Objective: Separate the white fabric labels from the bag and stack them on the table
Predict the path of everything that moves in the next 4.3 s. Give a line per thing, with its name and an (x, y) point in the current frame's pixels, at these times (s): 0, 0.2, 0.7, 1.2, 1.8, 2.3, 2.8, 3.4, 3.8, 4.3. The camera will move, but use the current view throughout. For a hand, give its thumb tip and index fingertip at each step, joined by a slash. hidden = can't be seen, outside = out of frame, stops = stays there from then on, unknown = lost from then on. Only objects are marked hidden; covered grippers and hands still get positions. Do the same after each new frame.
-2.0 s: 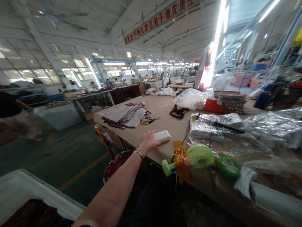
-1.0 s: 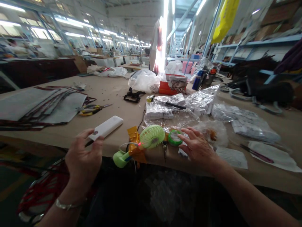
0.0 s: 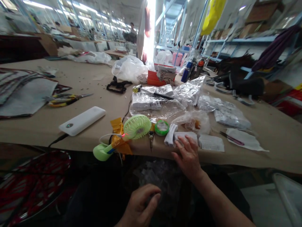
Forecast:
long white fabric label: hidden hidden (174, 142) (175, 147) (172, 163) (174, 172) (175, 174) (172, 175) (168, 177) (167, 179)
white printed fabric label: hidden hidden hidden hidden (180, 149) (175, 166) (174, 174) hidden hidden hidden
white printed fabric label: hidden hidden hidden hidden hidden hidden hidden (208, 149) (170, 171) hidden
left hand: (158, 198)/(163, 197) (162, 191)/(165, 192) (170, 171)/(172, 176) (180, 152)/(180, 155) (178, 156)/(178, 158) (180, 161)/(182, 162) (181, 164)/(181, 165) (177, 166)/(178, 170) (177, 167)/(177, 168) (174, 171)/(176, 173)
right hand: (175, 152)/(175, 142) (176, 149)/(173, 144) (177, 148)/(175, 149) (177, 162)/(176, 165) (186, 151)/(183, 148) (180, 171)/(176, 173) (184, 174)/(179, 170) (213, 154)/(209, 152) (174, 182)/(169, 184) (171, 187)/(166, 189)

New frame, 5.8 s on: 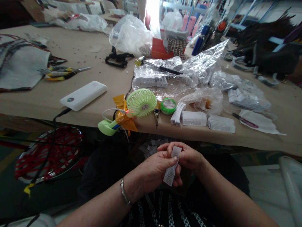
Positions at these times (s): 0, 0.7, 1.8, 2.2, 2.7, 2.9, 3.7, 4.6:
long white fabric label: (172, 166) (162, 160) (155, 132) (156, 131) (156, 130) (157, 133) hidden hidden
long white fabric label: hidden hidden hidden hidden hidden hidden (180, 122) (169, 149)
left hand: (179, 158)/(182, 166) (170, 150)/(171, 158) (154, 133)/(158, 136) (154, 132)/(157, 135) (154, 131)/(157, 134) (154, 134)/(157, 138) (167, 144)/(169, 147) (175, 141)/(175, 143)
right hand: (180, 158)/(171, 155) (171, 148)/(167, 138) (159, 132)/(158, 135) (159, 132)/(158, 134) (158, 130)/(158, 133) (160, 137)/(159, 134) (183, 129)/(183, 131) (193, 130)/(190, 128)

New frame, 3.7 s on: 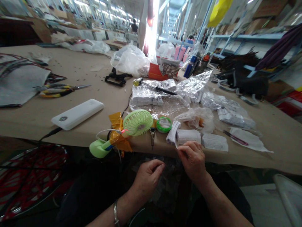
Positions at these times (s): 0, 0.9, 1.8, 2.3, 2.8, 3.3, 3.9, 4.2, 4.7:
long white fabric label: (176, 142) (166, 171) (170, 175) (169, 176) (170, 178) (166, 177) (167, 176) (165, 177) (167, 184)
white printed fabric label: hidden (184, 146) (171, 171) hidden hidden hidden hidden hidden hidden
white printed fabric label: hidden hidden hidden (211, 147) (202, 158) (167, 174) hidden hidden hidden
left hand: (164, 166)/(167, 170) (172, 162)/(172, 165) (179, 166)/(180, 166) (174, 164)/(175, 167) (174, 166)/(178, 170) (172, 167)/(173, 167) (174, 168)/(176, 169) (169, 165)/(174, 168) (173, 172)/(176, 177)
right hand: (180, 149)/(180, 151) (189, 150)/(187, 147) (174, 178)/(170, 179) (210, 156)/(210, 146) (205, 163)/(201, 163) (171, 182)/(166, 185) (170, 184)/(165, 186) (175, 182)/(174, 174) (173, 176)/(165, 166)

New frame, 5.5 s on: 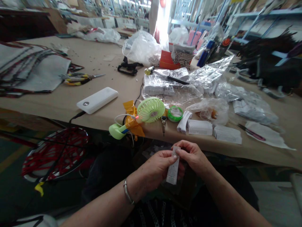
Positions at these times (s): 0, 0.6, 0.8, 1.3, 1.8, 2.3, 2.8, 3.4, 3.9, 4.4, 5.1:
long white fabric label: (173, 166) (169, 164) (169, 164) (167, 163) (165, 153) (163, 140) (163, 138) (164, 141) hidden hidden hidden
long white fabric label: hidden hidden hidden hidden hidden hidden hidden hidden hidden (185, 138) (175, 157)
left hand: (179, 155)/(182, 163) (178, 155)/(178, 160) (177, 155)/(178, 160) (177, 153)/(176, 159) (172, 151)/(172, 158) (162, 141)/(165, 142) (161, 138)/(164, 141) (161, 142)/(164, 146) (161, 150)/(164, 150) (183, 145)/(185, 146) (182, 147)/(182, 149)
right hand: (175, 151)/(175, 152) (177, 152)/(174, 143) (176, 154)/(172, 145) (176, 151)/(172, 141) (169, 145)/(170, 149) (166, 140)/(166, 143) (167, 139)/(166, 141) (167, 144)/(166, 143) (187, 134)/(186, 130) (186, 146)/(187, 148) (197, 139)/(194, 135)

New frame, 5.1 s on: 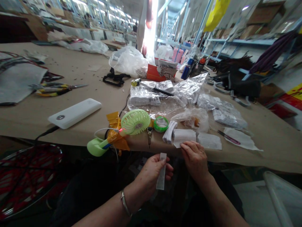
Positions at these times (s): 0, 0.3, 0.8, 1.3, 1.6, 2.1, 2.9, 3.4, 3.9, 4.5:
long white fabric label: (161, 172) (163, 172) (164, 175) (165, 175) (165, 176) (164, 176) (160, 176) (161, 177) (158, 179) (155, 166)
white printed fabric label: (178, 144) (179, 154) (164, 171) hidden hidden hidden hidden hidden hidden hidden
white printed fabric label: hidden hidden hidden hidden (205, 148) (166, 168) hidden hidden hidden hidden
left hand: (169, 159)/(169, 161) (170, 158)/(172, 160) (171, 163)/(174, 163) (171, 163)/(173, 166) (171, 163)/(173, 166) (171, 166)/(175, 166) (168, 162)/(170, 164) (169, 163)/(170, 169) (168, 164)/(168, 169) (160, 165)/(163, 172)
right hand: (183, 149)/(180, 145) (182, 157)/(178, 158) (169, 177)/(165, 182) (201, 154)/(204, 143) (208, 154)/(204, 149) (170, 179)/(166, 181) (167, 186)/(162, 179) (167, 163)/(162, 156) (166, 163)/(162, 152) (157, 164)/(159, 166)

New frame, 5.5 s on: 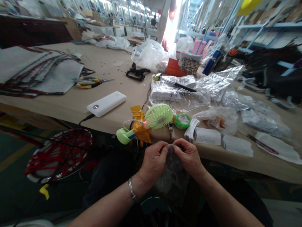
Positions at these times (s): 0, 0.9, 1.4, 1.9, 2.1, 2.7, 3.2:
purple thread snips: (264, 146) (264, 146) (264, 146) (257, 140) (259, 139) (253, 137) (196, 160)
left hand: (169, 147)/(171, 150) (168, 145)/(171, 149) (158, 157)/(160, 156) (149, 163)/(153, 164) (152, 164)/(155, 166) (165, 131)/(174, 125) (171, 126)/(175, 124)
right hand: (174, 147)/(173, 149) (174, 146)/(173, 148) (240, 152)/(235, 150) (263, 141)/(258, 141) (258, 142)/(258, 142) (254, 144)/(251, 139) (199, 164)/(195, 160)

